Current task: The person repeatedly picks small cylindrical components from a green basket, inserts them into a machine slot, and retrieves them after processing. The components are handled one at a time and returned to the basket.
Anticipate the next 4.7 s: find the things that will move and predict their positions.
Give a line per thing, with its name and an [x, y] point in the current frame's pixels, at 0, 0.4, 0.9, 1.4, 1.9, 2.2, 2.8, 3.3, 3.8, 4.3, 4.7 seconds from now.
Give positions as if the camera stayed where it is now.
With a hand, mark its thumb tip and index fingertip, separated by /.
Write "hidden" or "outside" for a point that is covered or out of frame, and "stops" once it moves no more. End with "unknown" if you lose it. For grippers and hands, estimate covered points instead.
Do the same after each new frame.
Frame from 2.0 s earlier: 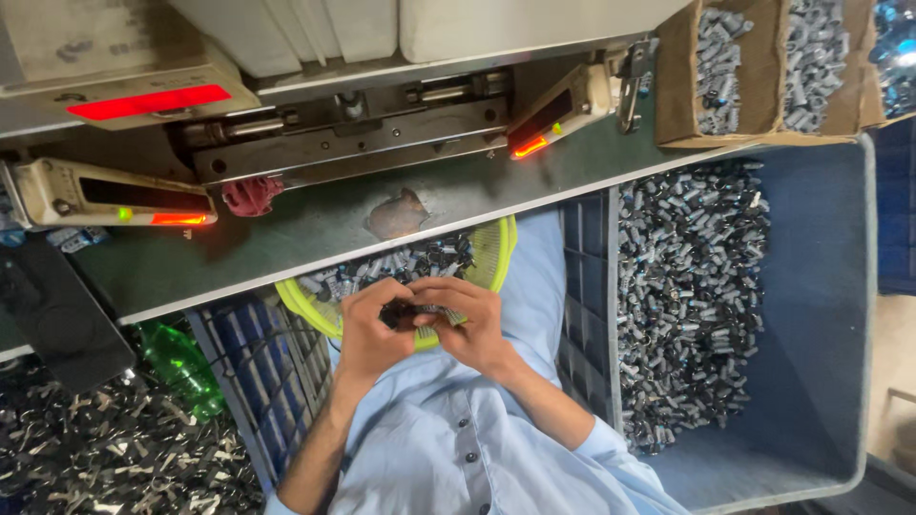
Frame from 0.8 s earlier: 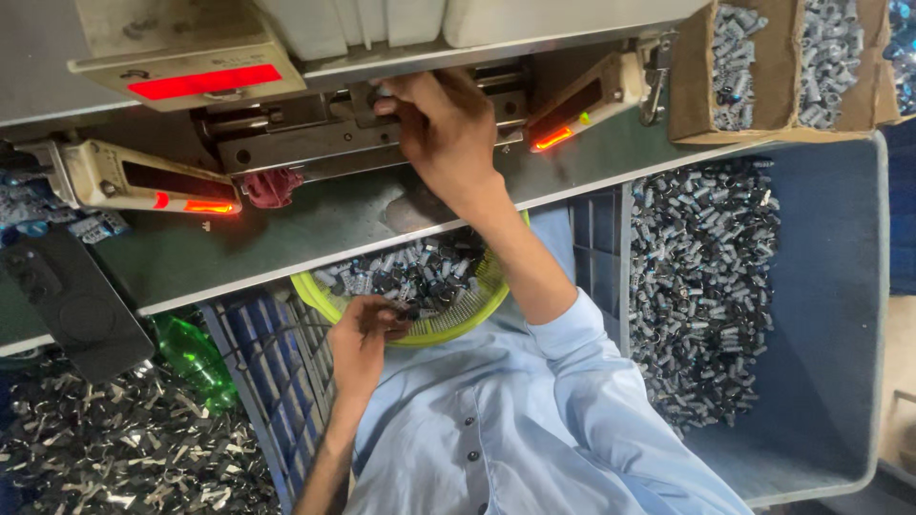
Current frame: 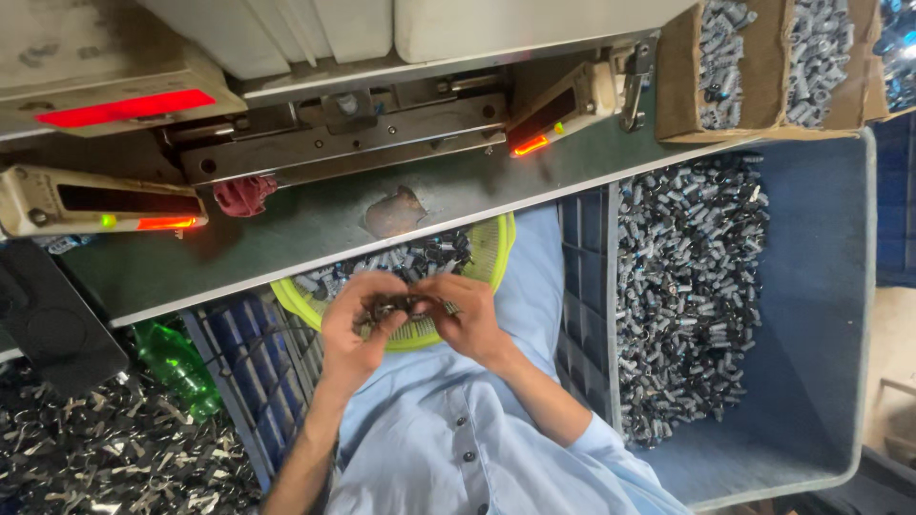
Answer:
small grey cylindrical component with blue tip: [411, 302] [414, 288] [387, 298] [394, 247] [383, 83] [436, 146] [356, 83] [354, 100] [354, 100] hidden hidden
small grey cylindrical component with blue tip: hidden hidden hidden hidden hidden hidden hidden [409, 302] [399, 275] [431, 263] [358, 105]
left hand: [400, 313]/[394, 297] [399, 297]/[390, 285] [362, 333]/[357, 310] [359, 346]/[332, 349] [406, 343]/[398, 319] [408, 321]/[408, 307] [394, 324]/[398, 317] [385, 307]/[393, 297] [398, 291]/[388, 273] [386, 303]/[383, 293] [389, 311]/[386, 326]
right hand: [427, 301]/[415, 287] [416, 293]/[410, 275] [394, 303]/[402, 282] [390, 252]/[410, 235] [401, 83]/[392, 75] [419, 164]/[443, 102] [389, 93]/[366, 85] [428, 185]/[396, 179] [429, 280]/[413, 274] [435, 259]/[446, 245] [400, 136]/[376, 111]

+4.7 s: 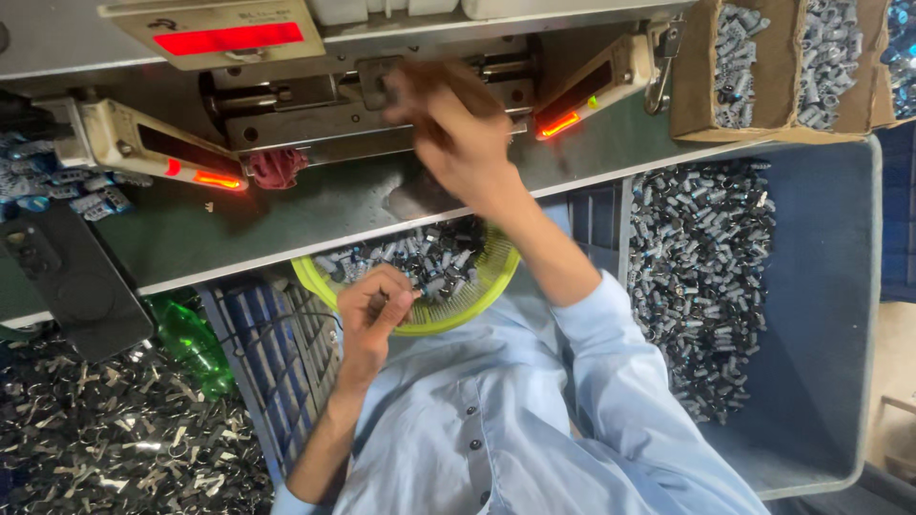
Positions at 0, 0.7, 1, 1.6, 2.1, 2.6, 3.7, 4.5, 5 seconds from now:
small grey cylindrical component with blue tip: hidden [400, 281] [418, 273] [451, 249] [400, 66] hidden hidden hidden hidden
small grey cylindrical component with blue tip: hidden hidden hidden hidden hidden hidden [464, 269] [489, 209] [390, 92]
bunch of black metal clips: hidden hidden hidden hidden hidden hidden [427, 282] [327, 237] [347, 223]
left hand: [406, 294]/[402, 310] [393, 289]/[386, 294] [423, 281]/[415, 270] [388, 323]/[386, 311] [388, 302]/[397, 307] [432, 276]/[418, 274] [456, 283]/[444, 264] [381, 215]/[354, 231] [384, 195]/[354, 226]
right hand: [429, 120]/[410, 93] [411, 278]/[405, 247] [442, 278]/[427, 270] [449, 256]/[467, 240] [429, 59]/[409, 56] [454, 142]/[458, 145] [471, 273]/[470, 260] [490, 208]/[511, 193] [409, 80]/[401, 82]

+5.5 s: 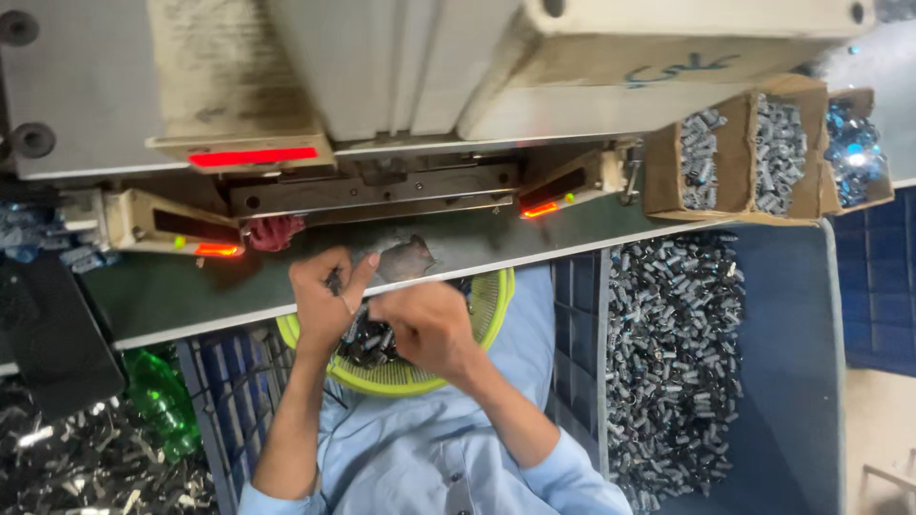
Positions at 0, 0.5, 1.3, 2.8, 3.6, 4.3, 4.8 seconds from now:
small grey cylindrical component with blue tip: hidden [414, 319] [452, 286] hidden hidden hidden hidden
small grey cylindrical component with blue tip: hidden hidden hidden hidden [441, 335] [454, 331] [418, 174]
bunch of black metal clips: [335, 282] [372, 352] hidden hidden hidden hidden hidden
left hand: [370, 260]/[339, 290] [408, 317]/[411, 325] [249, 338]/[320, 326] [397, 287]/[380, 304] [439, 348]/[425, 332] [433, 340]/[428, 337] [371, 266]/[334, 292]
right hand: [397, 315]/[378, 313] [414, 325]/[411, 312] [456, 280]/[478, 272] [478, 246]/[481, 240] [442, 336]/[442, 315] [456, 330]/[470, 317] [445, 194]/[436, 180]

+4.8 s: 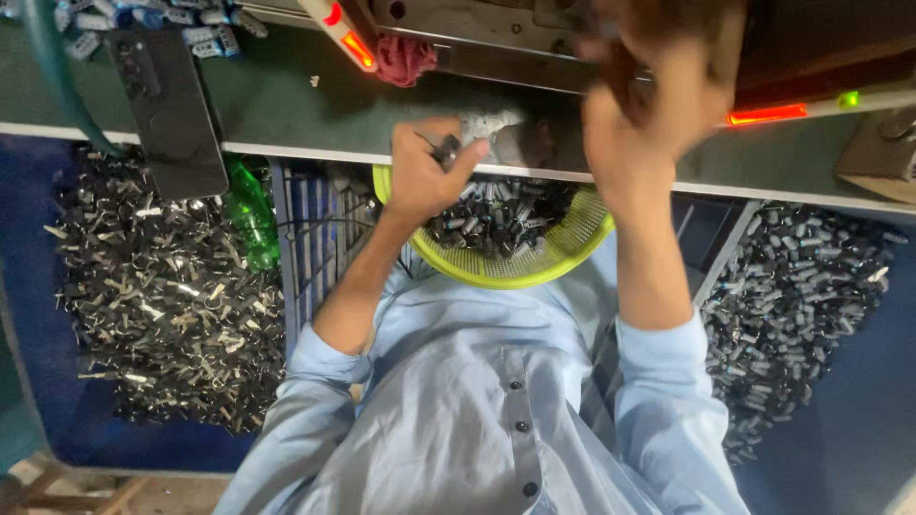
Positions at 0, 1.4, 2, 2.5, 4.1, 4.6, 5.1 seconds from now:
left hand: [485, 142]/[438, 159] [507, 202]/[508, 189] [507, 252]/[495, 231] [486, 223]/[472, 224] [478, 237]/[466, 233] [491, 257]/[492, 248] [557, 223]/[579, 195]
right hand: [620, 68]/[626, 40] [522, 198]/[539, 182] outside [622, 157]/[611, 141] [605, 213]/[618, 198] unknown

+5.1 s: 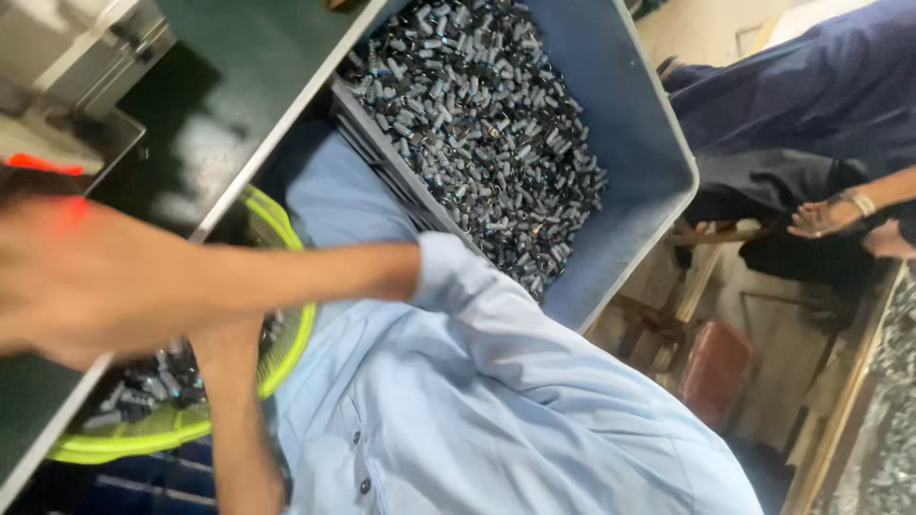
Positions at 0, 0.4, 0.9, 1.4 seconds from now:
small grey cylindrical component with blue tip: hidden [219, 347] [202, 333] [208, 307]
left hand: [257, 257]/[232, 224] [222, 344]/[208, 339] [192, 371]/[181, 361] [184, 405]/[189, 402]
right hand: [47, 314]/outside [225, 338]/[204, 339] [212, 327]/[203, 307] [206, 294]/[206, 277]

